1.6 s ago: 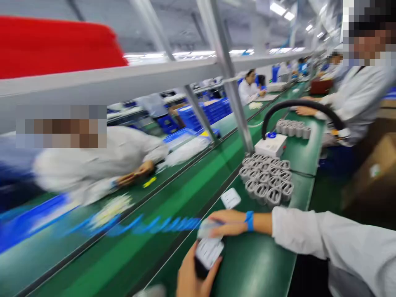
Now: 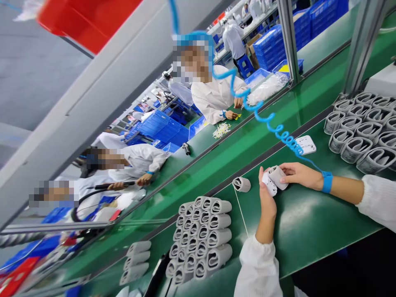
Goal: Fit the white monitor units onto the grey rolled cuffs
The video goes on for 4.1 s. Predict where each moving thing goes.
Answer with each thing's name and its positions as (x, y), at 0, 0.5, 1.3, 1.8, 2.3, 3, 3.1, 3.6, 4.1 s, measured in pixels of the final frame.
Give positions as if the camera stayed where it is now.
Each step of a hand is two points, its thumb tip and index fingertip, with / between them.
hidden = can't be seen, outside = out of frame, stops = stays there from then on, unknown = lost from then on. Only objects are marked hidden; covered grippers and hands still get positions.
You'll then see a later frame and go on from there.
white monitor unit: (269, 184) (272, 182) (279, 170) (279, 168) (300, 168) (302, 167) (299, 168) (292, 174) (271, 185)
grey rolled cuff: (278, 177) (281, 174) (287, 175) (285, 177) (306, 179) (305, 177) (303, 178) (297, 183) (278, 196)
left hand: (259, 182)/(261, 167) (261, 184)/(262, 169) (270, 178)/(272, 175) (273, 181)/(271, 177) (278, 184)/(275, 175) (282, 187)/(278, 177) (282, 188)/(278, 177) (280, 187)/(281, 178) (281, 184)/(281, 175)
right hand: (279, 182)/(272, 174) (279, 184)/(274, 175) (281, 181)/(270, 172) (280, 183)/(267, 171) (281, 175)/(270, 171) (285, 184)/(271, 174) (284, 183)/(272, 174) stops

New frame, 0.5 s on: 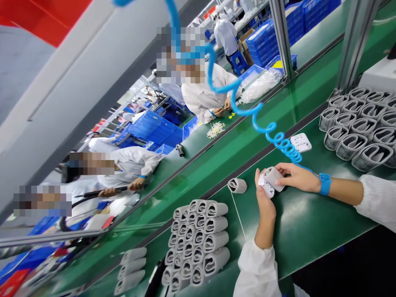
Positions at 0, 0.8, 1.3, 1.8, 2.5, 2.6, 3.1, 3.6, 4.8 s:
white monitor unit: (266, 186) (272, 174) (272, 172) (294, 172) (296, 169) (293, 170) (287, 177) (264, 190) hidden
grey rolled cuff: (275, 178) (280, 179) (279, 181) (300, 184) (300, 180) (297, 181) (292, 187) (272, 200) hidden
left hand: (257, 185)/(258, 169) (265, 178)/(268, 175) (269, 181)/(267, 177) (274, 184)/(271, 175) (278, 188)/(274, 177) (278, 188)/(274, 177) (277, 187)/(277, 178) (278, 184)/(277, 175) (271, 177)/(269, 168)
right hand: (275, 184)/(270, 175) (277, 181)/(265, 172) (276, 183)/(263, 171) (276, 175)/(265, 171) (281, 184)/(267, 174) (280, 183)/(267, 174) (282, 182)/(270, 174) (279, 181)/(270, 170) unknown

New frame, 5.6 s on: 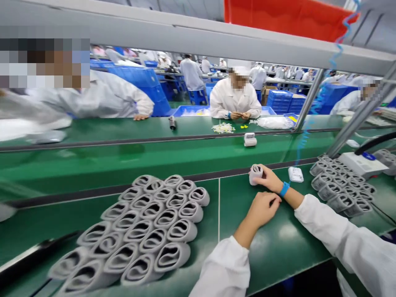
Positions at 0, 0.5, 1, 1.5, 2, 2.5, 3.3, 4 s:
white monitor unit: (296, 174) (296, 174) (274, 195) (261, 190) (263, 191) (265, 194) (267, 195) (267, 185)
grey rolled cuff: (256, 174) (291, 173) (287, 178) (280, 185) (279, 189) stops
left hand: (279, 200)/(285, 203) (278, 200)/(276, 186) (283, 206)/(272, 180) (258, 179)/(263, 178) (270, 186)/(268, 181) (260, 183)/(269, 181) (264, 190)/(266, 180) (270, 189)/(269, 184)
right hand: (254, 179)/(253, 170) (289, 170)/(285, 170) (291, 175)/(281, 175) (285, 180)/(273, 181) (284, 185)/(273, 185) (281, 190)/(274, 185) (275, 196)/(275, 189) (277, 198)/(273, 184)

